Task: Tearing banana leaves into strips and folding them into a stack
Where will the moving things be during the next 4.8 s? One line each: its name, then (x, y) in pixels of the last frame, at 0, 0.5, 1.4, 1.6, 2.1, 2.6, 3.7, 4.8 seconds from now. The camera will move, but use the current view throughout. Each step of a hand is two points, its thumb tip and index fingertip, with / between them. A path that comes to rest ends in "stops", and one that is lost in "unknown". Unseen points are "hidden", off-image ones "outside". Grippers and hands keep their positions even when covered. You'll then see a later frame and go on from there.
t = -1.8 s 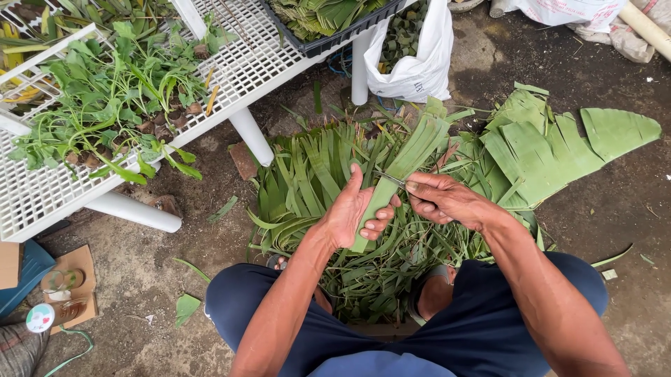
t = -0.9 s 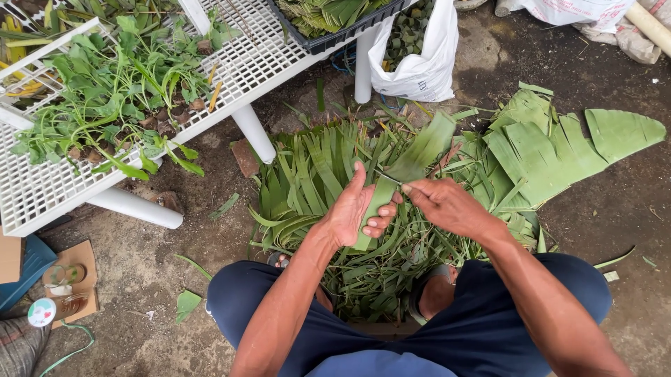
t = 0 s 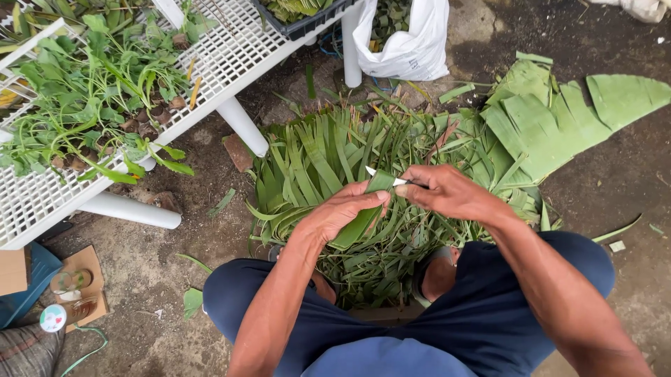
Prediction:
small black-handled knife: (398, 181) (414, 197) (394, 167) (398, 158) (495, 127) (490, 130) (422, 148) (396, 157)
folded bundle of banana leaf strips: (364, 213) (364, 225) (374, 180) (379, 167) (468, 127) (462, 133) (370, 148) (356, 135)
small stack of banana leaf strips: hidden hidden hidden hidden (350, 50) outside outside hidden
left hand: (387, 198)/(386, 189) (393, 215)/(392, 216) (375, 143)/(359, 149) (338, 116)/(358, 128) (338, 70)/(350, 60) outside (387, 147)/(399, 137) (356, 123)/(370, 115)
right hand: (405, 193)/(405, 196) (423, 210)/(417, 210) (375, 183)/(379, 182) (378, 176)/(382, 172) (467, 137)/(469, 133) (463, 141)/(461, 139) (396, 164)/(389, 167) (370, 176)/(382, 158)

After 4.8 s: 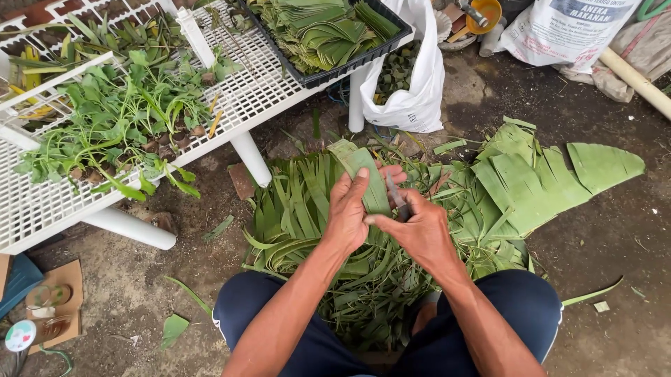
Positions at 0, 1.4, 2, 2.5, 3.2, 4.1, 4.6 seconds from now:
small black-handled knife: (398, 201) (406, 206) (400, 207) (394, 210) (408, 208) (427, 206) (420, 205)
folded bundle of banana leaf strips: (364, 178) (344, 173) (349, 177) (338, 173) (352, 170) (368, 209) (373, 210)
left hand: (365, 168)/(377, 162) (337, 157)/(355, 151) (345, 161)/(364, 159) (344, 167)/(357, 162) (358, 172)/(371, 180) (375, 196)/(387, 191) (382, 196)/(394, 191)
right hand: (374, 216)/(386, 201) (382, 211)/(380, 202) (379, 209)/(379, 209) (376, 218)/(371, 203) (414, 192)/(398, 185) (405, 212)/(401, 212) (387, 210)/(390, 205)

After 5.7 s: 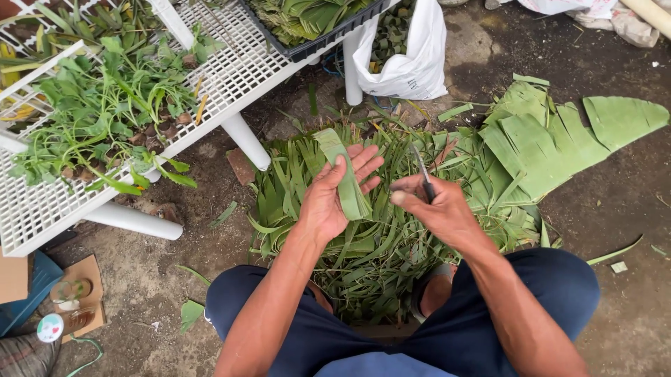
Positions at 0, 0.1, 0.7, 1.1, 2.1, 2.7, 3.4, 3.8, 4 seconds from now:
small black-handled knife: (426, 180) (414, 186) (462, 173) (431, 192) (416, 198) (395, 193) (416, 170) (412, 186) (411, 194)
folded bundle of banana leaf strips: (343, 175) (351, 178) (356, 179) (361, 182) (376, 204) (376, 206) (382, 195) (385, 190) (391, 194)
left hand: (341, 155)/(358, 145) (351, 160)/(368, 150) (360, 164)/(376, 156) (367, 172)/(384, 172) (388, 203)/(401, 190) (383, 184)/(391, 193) (383, 185)/(390, 189) (385, 186)/(397, 187) (392, 190)/(403, 198)
right hand: (405, 202)/(396, 187) (393, 210)/(386, 193) (420, 199)/(416, 194) (436, 175)/(405, 172) (420, 197)/(400, 173) (407, 198)/(386, 171) (440, 192)/(421, 158) (440, 210)/(421, 171) (429, 209)/(409, 175)

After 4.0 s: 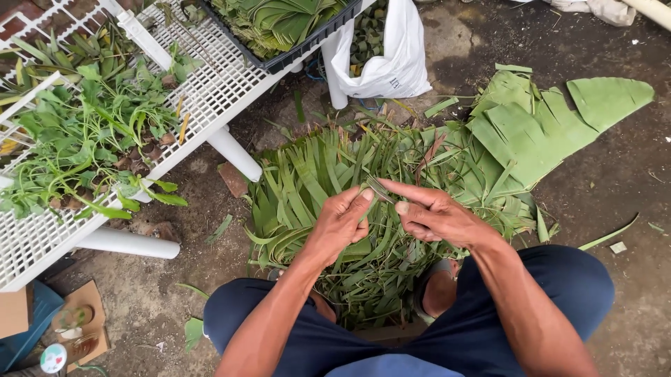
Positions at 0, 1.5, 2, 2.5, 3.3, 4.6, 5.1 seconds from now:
small black-handled knife: (386, 196) (365, 193) (370, 197) (365, 199) (419, 164) (439, 164) (427, 173)
folded bundle of banana leaf strips: (367, 198) (345, 199) (337, 196) (336, 198) (344, 208) outside outside
left hand: (367, 193)/(380, 200) (356, 194)/(354, 188) (354, 190)/(355, 196) (347, 189)/(351, 195) (343, 189)/(348, 177) outside outside
right hand: (405, 209)/(383, 177) (379, 199)/(357, 175) (375, 204)/(369, 167) (369, 205)/(370, 166) (427, 180)/(429, 151) (434, 193)/(432, 174) (424, 198)/(422, 181)

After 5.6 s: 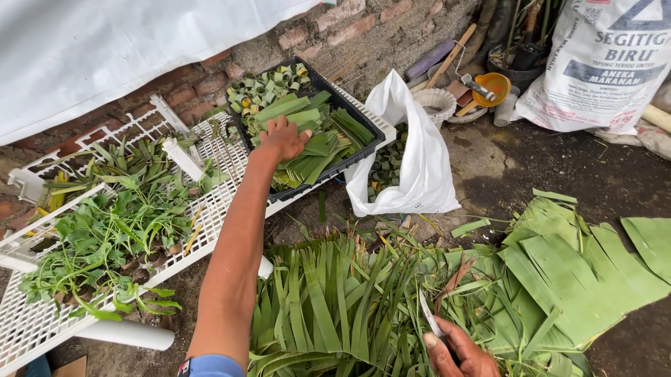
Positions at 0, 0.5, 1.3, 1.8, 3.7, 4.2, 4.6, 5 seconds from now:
small black-handled knife: (432, 318) (428, 305) (249, 198) (271, 199) stops
folded bundle of banana leaf strips: (285, 111) (308, 136) stops
large torn banana leaf: (598, 276) (598, 276) (598, 276) (598, 276) (628, 268) (487, 316) (423, 319) (408, 315)
left hand: (308, 130)/(290, 138) (271, 213)/(262, 193) (218, 304)/(211, 295) (238, 317)/(229, 304) (282, 352)/(279, 335) (420, 368)/(393, 301) (305, 333)/(315, 324) (241, 337)/(250, 305)
right hand: (431, 345)/(433, 322) (420, 336)/(416, 319) (255, 218)/(256, 197) (388, 357)/(409, 340) (644, 289)/(633, 281) (458, 318)/(448, 294) (369, 336)/(360, 335) (465, 353)/(453, 353)

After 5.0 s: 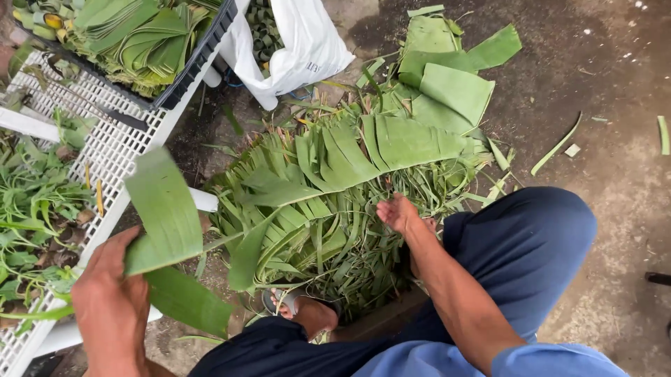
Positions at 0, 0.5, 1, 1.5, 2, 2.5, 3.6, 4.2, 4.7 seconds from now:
large torn banana leaf: (320, 173) (346, 167) (386, 80) (349, 163) (323, 157) (351, 155) (303, 227) (287, 235) (281, 245)
left hand: (143, 264)/(134, 230) (157, 235)/(164, 204) (227, 117)/(236, 101) (193, 219)/(196, 200) (276, 181)/(292, 204) (229, 159)/(234, 159) (320, 231)/(333, 237) (254, 260)/(263, 253) (309, 241)/(324, 231)
right hand: (392, 194)/(384, 200) (409, 157)/(406, 159) (589, 26)/(578, 0) (419, 202)/(415, 205) (399, 164)/(403, 171) (445, 136)/(450, 146) (344, 226)/(342, 229) (363, 219)/(363, 223) (337, 230)/(337, 232)

